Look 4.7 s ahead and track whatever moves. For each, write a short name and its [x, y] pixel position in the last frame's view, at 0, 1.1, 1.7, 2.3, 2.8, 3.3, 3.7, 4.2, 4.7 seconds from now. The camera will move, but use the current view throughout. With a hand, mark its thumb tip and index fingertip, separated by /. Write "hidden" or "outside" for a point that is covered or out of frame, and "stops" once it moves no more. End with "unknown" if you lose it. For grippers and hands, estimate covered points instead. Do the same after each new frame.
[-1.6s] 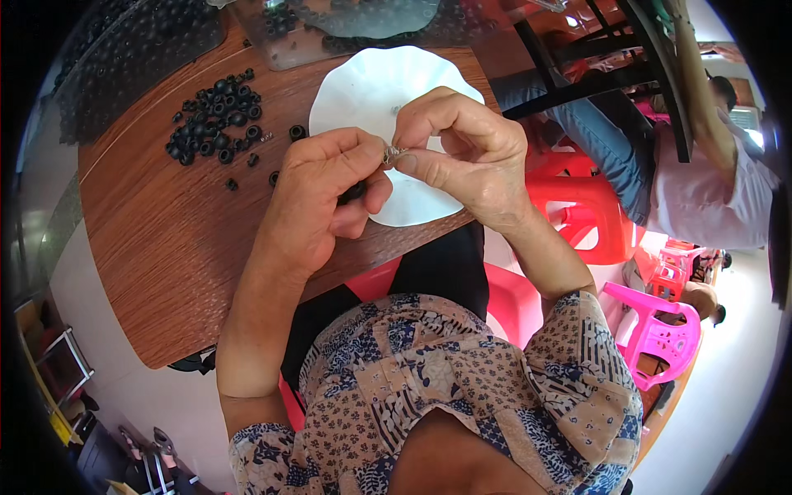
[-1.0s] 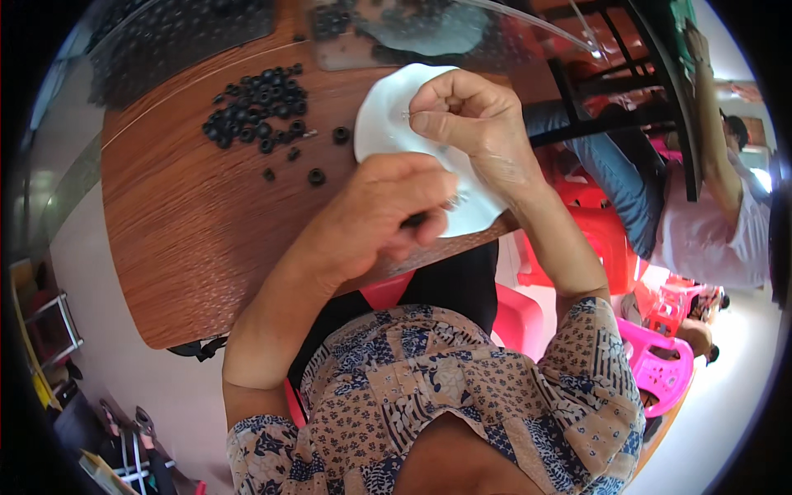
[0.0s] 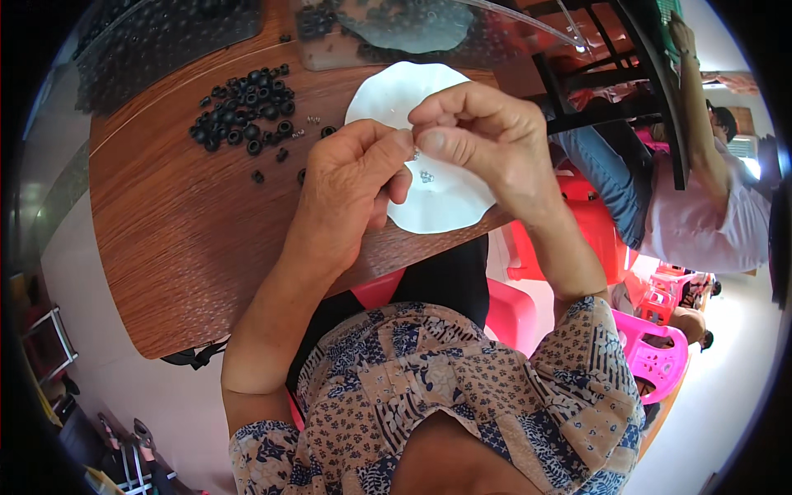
round black cord-lock body: hidden hidden hidden [379, 189] [345, 186] [328, 197] [370, 204] [382, 192] [369, 162]
small black plunger: hidden hidden hidden hidden [334, 204] [316, 223] hidden hidden hidden
small metal spring: [413, 153] [433, 182] [442, 190] [421, 157] [435, 175] [401, 178] [389, 198] [391, 195] hidden
left hand: [407, 132]/[414, 156] [417, 144]/[427, 175] [430, 156]/[439, 186] [394, 129]/[410, 162] [327, 166]/[360, 151] [305, 178]/[347, 177] [351, 199]/[372, 187] [370, 191]/[380, 177] [356, 162]/[377, 157]
right hand: [426, 139]/[420, 120] [325, 97]/[324, 84] [347, 79]/[344, 68] [426, 168]/[425, 150] [445, 177]/[442, 160] [410, 187]/[405, 169] [401, 209]/[397, 188] [411, 196]/[401, 182] [432, 193]/[435, 169]

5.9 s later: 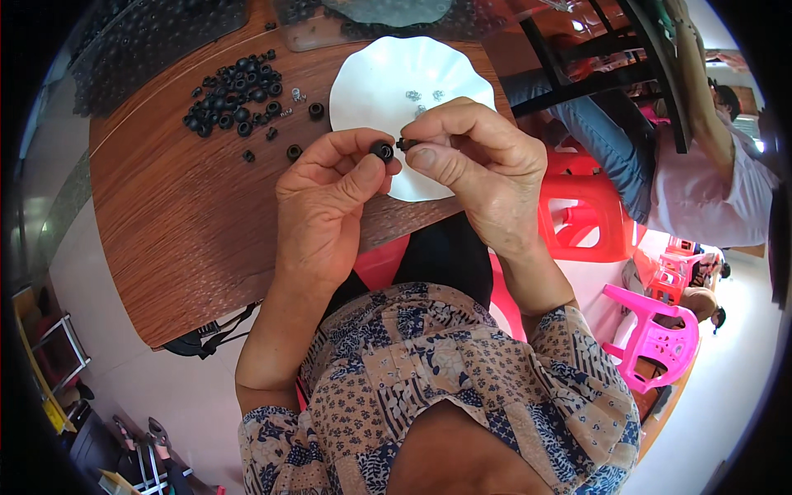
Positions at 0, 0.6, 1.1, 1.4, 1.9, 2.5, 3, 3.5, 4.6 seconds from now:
round black cord-lock body: [381, 152] [391, 162] [407, 168] [413, 180] [422, 188] [417, 175] [434, 174] [475, 174] hidden
small black plunger: [405, 144] [406, 164] [423, 167] [429, 181] [433, 192] hidden hidden hidden hidden
left hand: [373, 159]/[378, 135] [389, 171]/[391, 147] [409, 177]/[403, 154] [413, 183]/[414, 163] [420, 190]/[423, 169] [418, 179]/[422, 164] [430, 183]/[391, 112] [453, 185]/[433, 134] unknown
right hand: [415, 158]/[417, 132] [413, 175]/[413, 153] [430, 180]/[427, 153] [438, 185]/[430, 156] [437, 194]/[414, 160] [428, 187]/[408, 153] [443, 191]/[424, 152] [500, 182]/[461, 161] [442, 166]/[427, 170]

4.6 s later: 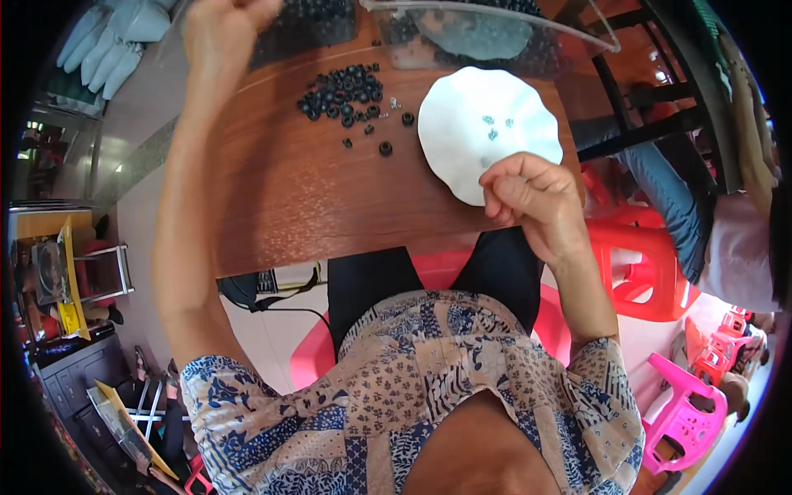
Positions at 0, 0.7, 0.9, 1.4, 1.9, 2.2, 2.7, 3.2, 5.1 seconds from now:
round black cord-lock body: [386, 148] [391, 166] [392, 171] [397, 186] [393, 181] [385, 190] [355, 186] stops
left hand: [268, 0]/outside [386, 161]/[390, 144] [388, 163]/[390, 152] [394, 192]/[386, 149] [386, 183]/[389, 163] [380, 188]/[391, 178] [354, 187]/[361, 179] stops
right hand: [501, 179]/[489, 182] [471, 180]/[461, 177] [469, 191]/[461, 184] [421, 195]/[407, 163] [412, 193]/[408, 167] [407, 198]/[399, 180] [404, 124]/[395, 112] [397, 126]/[395, 117] [404, 99]/[398, 94]

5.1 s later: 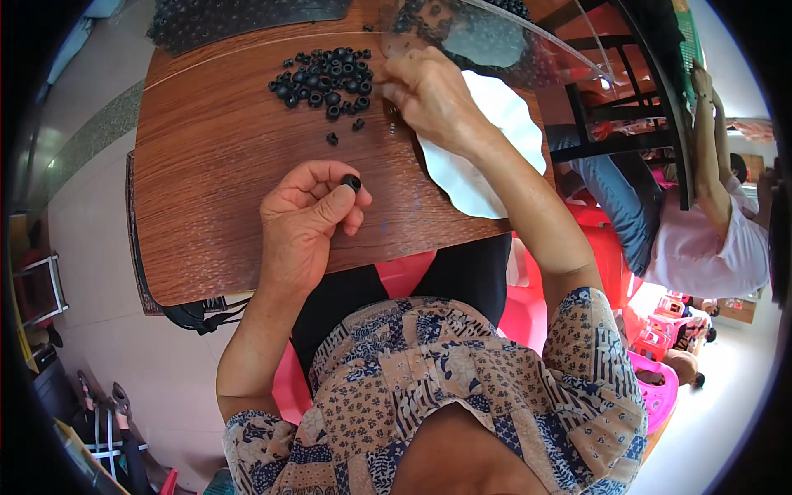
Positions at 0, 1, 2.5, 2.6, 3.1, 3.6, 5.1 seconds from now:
round black cord-lock body: [350, 183] [362, 190] [402, 179] [417, 178] [440, 184] [454, 191] hidden
small black plunger: [332, 139] [332, 139] [429, 168] [439, 179] [454, 187] [466, 193] hidden
left hand: [347, 186]/[351, 174] [360, 193]/[363, 176] [395, 181]/[403, 165] [412, 183]/[418, 164] [439, 186]/[438, 169] [452, 195]/[454, 176] outside
right hand: [394, 92]/[387, 85] [379, 195]/[376, 180] [435, 177]/[431, 154] [447, 188]/[447, 164] [461, 198]/[465, 175] [476, 195]/[470, 170] [412, 122]/[413, 102]

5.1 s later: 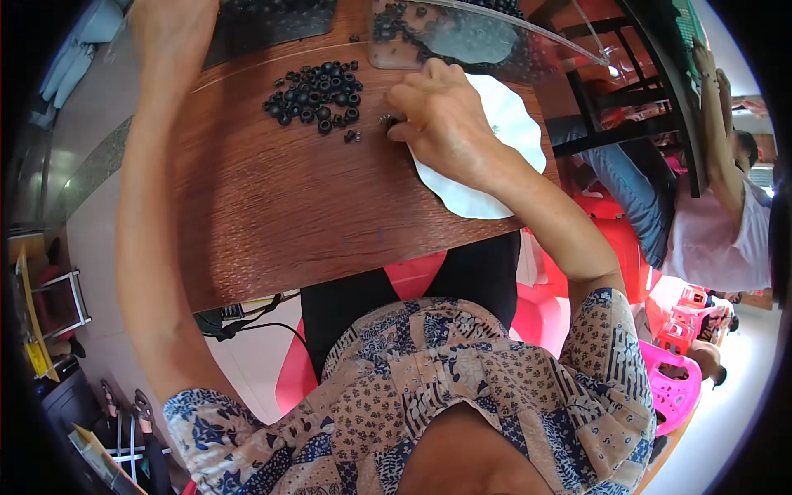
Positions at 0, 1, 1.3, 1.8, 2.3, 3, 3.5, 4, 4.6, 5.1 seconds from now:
round black cord-lock body: [392, 123] [384, 167] [379, 173] [363, 183] [356, 176] [394, 194] [402, 205] [333, 178] stops
small metal spring: [385, 120] [385, 120] [385, 120] hidden hidden [402, 197] hidden hidden hidden hidden
left hand: outside [366, 170]/[390, 157] [367, 172]/[385, 158] [356, 184]/[367, 172] [347, 178]/[360, 164] [389, 195]/[395, 178] [401, 210]/[403, 193] [326, 186]/[342, 174] [315, 180]/[329, 169] [324, 180]/[335, 170]
right hand: [404, 128]/[402, 108] [394, 180]/[391, 145] [395, 180]/[388, 163] [403, 110]/[392, 98] [399, 113]/[385, 108] [413, 204]/[416, 186] [407, 212]/[423, 203] [382, 145]/[377, 128] [363, 136]/[353, 126] [377, 152]/[371, 137]

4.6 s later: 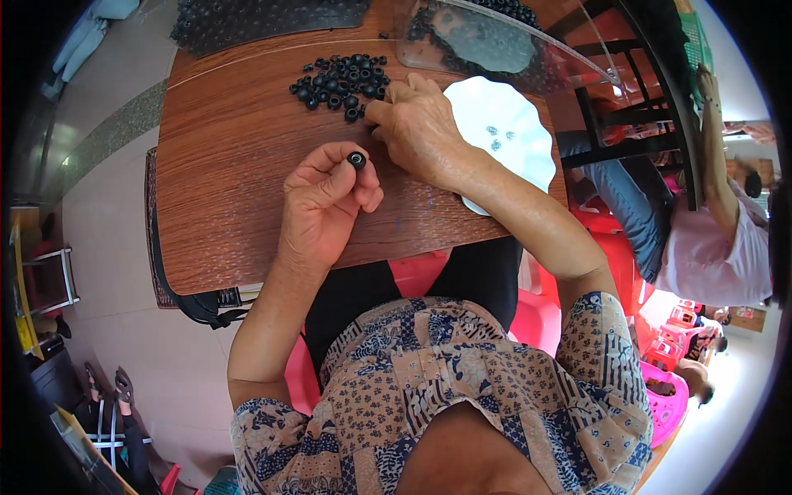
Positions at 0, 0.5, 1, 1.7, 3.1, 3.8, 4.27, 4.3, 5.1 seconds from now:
round black cord-lock body: [356, 161] [362, 163] [401, 163] [444, 173] [432, 186] [343, 37] hidden hidden hidden
small black plunger: [383, 132] [389, 138] [413, 175] [463, 172] hidden hidden hidden hidden hidden
small metal spring: [384, 127] [384, 127] [384, 127] [384, 127] [384, 127] [384, 127] [415, 137] [417, 138] [471, 159]
left hand: [343, 164]/[357, 154] [351, 165]/[363, 156] [402, 167]/[401, 155] [443, 180]/[442, 160] [429, 188]/[432, 177] [339, 40]/[334, 20] outside outside [486, 164]/[485, 153]
right hand: [385, 130]/[377, 118] [403, 145]/[400, 129] [425, 182]/[426, 163] [465, 189]/[471, 167] [441, 192]/[432, 174] [445, 109]/[448, 96] [427, 97]/[414, 86] [426, 97]/[415, 86] [496, 158]/[488, 147]

